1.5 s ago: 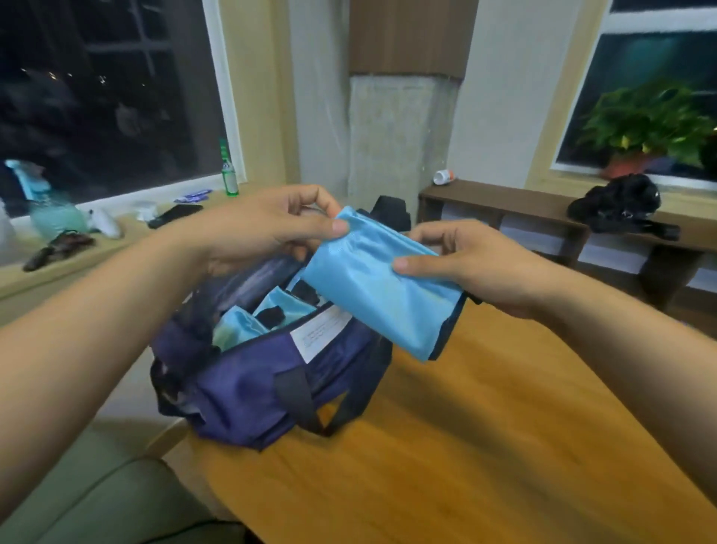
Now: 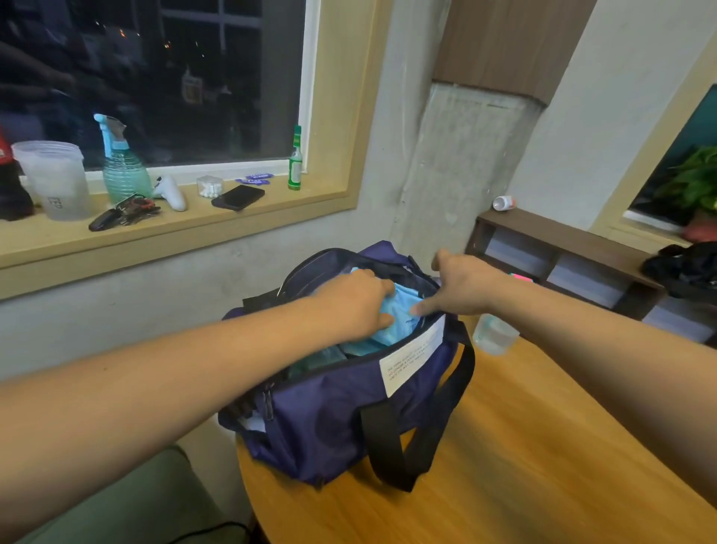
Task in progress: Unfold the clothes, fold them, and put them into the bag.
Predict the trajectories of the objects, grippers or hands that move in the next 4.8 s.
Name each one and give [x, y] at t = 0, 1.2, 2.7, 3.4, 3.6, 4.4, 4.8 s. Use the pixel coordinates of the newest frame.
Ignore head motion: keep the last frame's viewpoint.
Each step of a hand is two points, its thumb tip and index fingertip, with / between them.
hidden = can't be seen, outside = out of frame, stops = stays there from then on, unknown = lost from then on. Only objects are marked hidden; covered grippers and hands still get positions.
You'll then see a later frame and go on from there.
left hand: [390, 317]/[391, 290] [411, 329]/[423, 299] [698, 420]/[691, 417] outside outside outside outside
right hand: [413, 312]/[438, 273] [446, 298]/[454, 297] outside outside outside outside outside

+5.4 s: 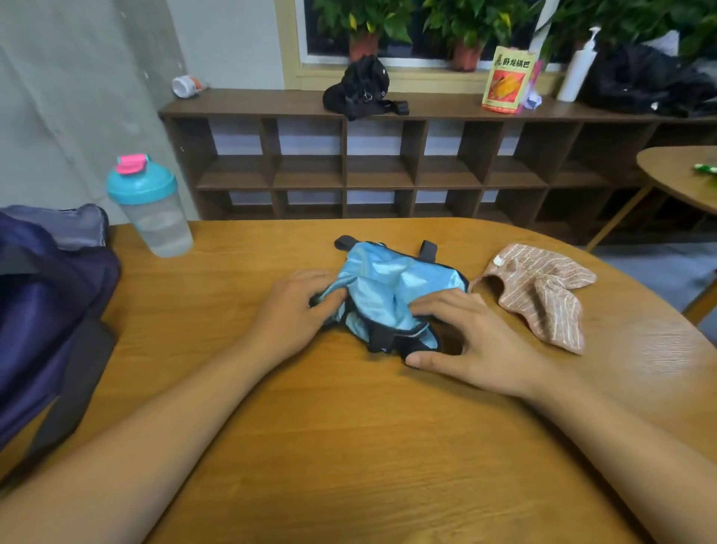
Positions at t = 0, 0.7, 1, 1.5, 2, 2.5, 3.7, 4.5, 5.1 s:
light blue sports vest with black trim: [390, 294] [369, 268] [357, 237] [306, 164] [328, 233] [323, 275] [295, 211] [359, 162] [416, 166]
left hand: [342, 291]/[342, 302] [348, 219]/[340, 176] [297, 146]/[303, 139] [141, 72]/[156, 25] [160, 25]/[160, 17] [268, 11]/[256, 5] outside [346, 14]/outside [238, 225]/[201, 200]
right hand: [409, 354]/[410, 317] [362, 161]/[390, 181] [340, 114]/[374, 119] outside [427, 64]/[426, 40] [311, 39]/[315, 59] outside outside outside

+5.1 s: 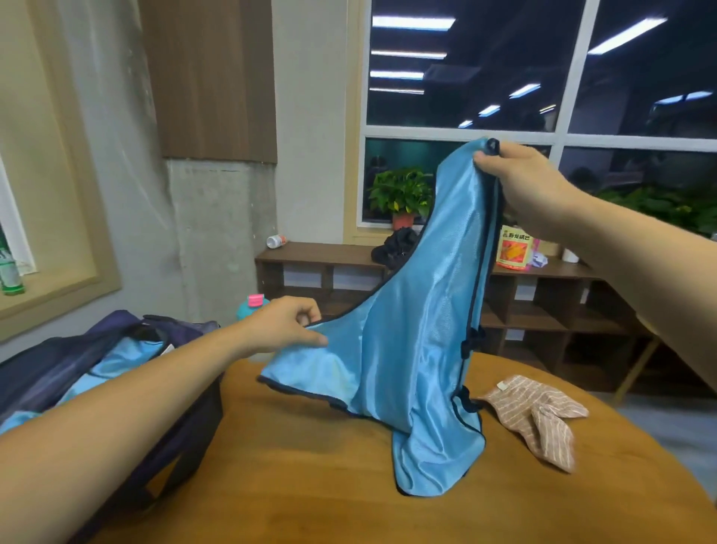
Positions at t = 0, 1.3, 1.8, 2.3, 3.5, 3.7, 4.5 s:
light blue sports vest with black trim: [414, 331] [405, 317] [431, 280] [382, 365] [375, 463] stops
left hand: [328, 345]/[311, 330] [235, 64]/[222, 27] outside [271, 139]/[259, 120] [314, 334]/[318, 322] [335, 346]/[333, 331] [334, 366]/[322, 353]
right hand: [475, 154]/[459, 161] [580, 33]/[561, 64] outside [522, 131]/[510, 146] [440, 324]/[447, 325] [412, 345]/[423, 329] [422, 371]/[439, 360]

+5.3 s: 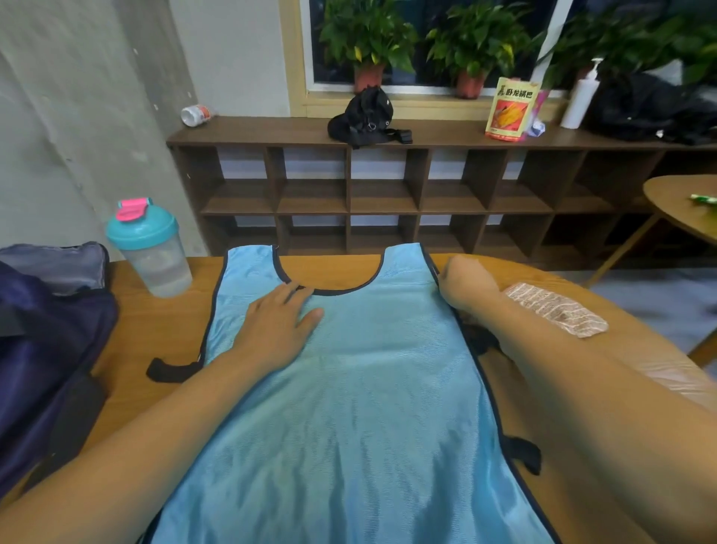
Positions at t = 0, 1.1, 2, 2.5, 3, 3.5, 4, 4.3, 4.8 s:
light blue sports vest with black trim: [353, 398] [346, 491] [346, 491] [362, 506] [358, 446] [340, 490] [326, 434] [323, 435] [338, 474]
left hand: [320, 307]/[310, 285] [301, 400]/[287, 353] [466, 532]/[464, 481] outside [360, 420]/[359, 412] outside [413, 480]/[409, 487] [420, 478]/[415, 490] outside
right hand: [448, 278]/[450, 289] [378, 400]/[390, 350] [512, 416]/[501, 402] [545, 450]/[535, 435] [529, 464]/[531, 457] [524, 467]/[525, 459] [470, 543]/[471, 503] [470, 508]/[471, 497] outside

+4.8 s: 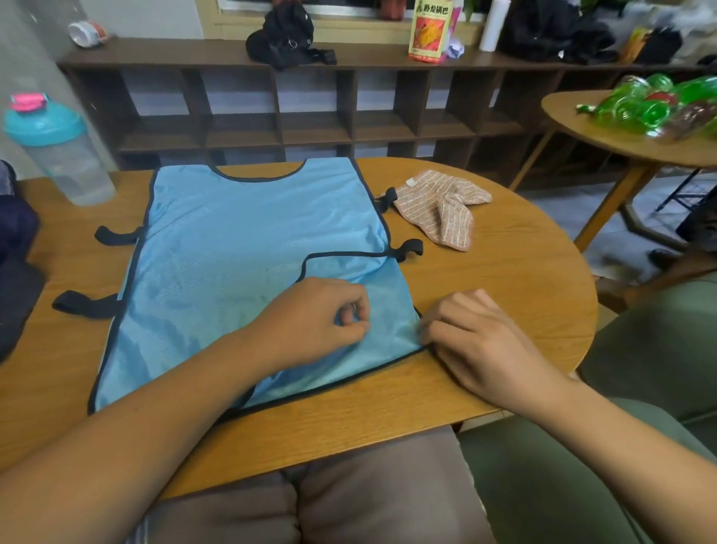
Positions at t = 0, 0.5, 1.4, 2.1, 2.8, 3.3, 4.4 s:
light blue sports vest with black trim: [258, 275] [261, 274] [263, 271] [284, 285] [292, 293] [279, 279] [270, 286]
left hand: [367, 326]/[364, 324] [374, 330]/[368, 322] [368, 323]/[384, 305] [316, 277]/[294, 273] [305, 261]/[302, 266] [411, 312]/[418, 310] [255, 326]/[257, 281]
right hand: [435, 336]/[427, 340] [442, 339]/[432, 335] [447, 316]/[433, 310] [426, 304]/[421, 301] [444, 289]/[439, 289] [447, 289]/[442, 287] [354, 311]/[346, 270]

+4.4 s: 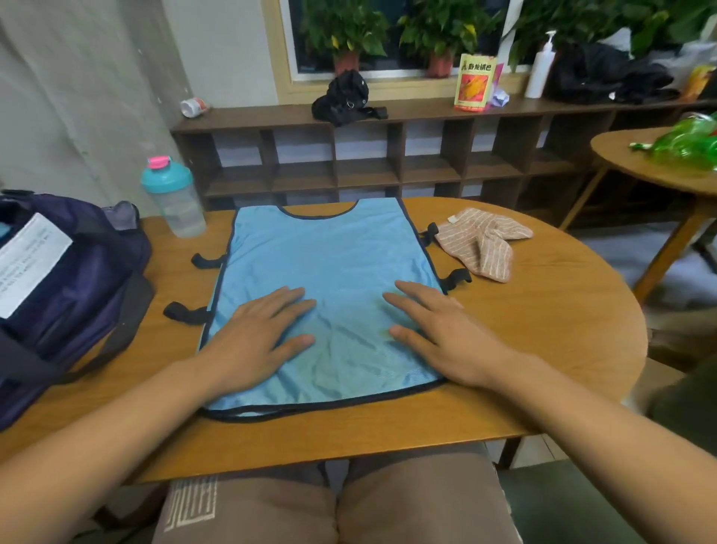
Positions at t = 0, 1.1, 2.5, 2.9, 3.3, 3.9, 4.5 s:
light blue sports vest with black trim: [327, 297] [327, 297] [326, 278] [325, 262] [319, 251] [300, 284] [312, 364]
left hand: [311, 336]/[313, 300] [287, 244]/[286, 241] [262, 208]/[262, 206] [253, 184]/[258, 187] [261, 170]/[262, 172] [241, 208]/[239, 208] [222, 376]/[224, 371]
right hand: [395, 329]/[389, 293] [381, 219]/[385, 219] [380, 197]/[379, 194] [382, 172]/[384, 174] [383, 160]/[386, 162] [408, 195]/[406, 203] [457, 355]/[448, 355]

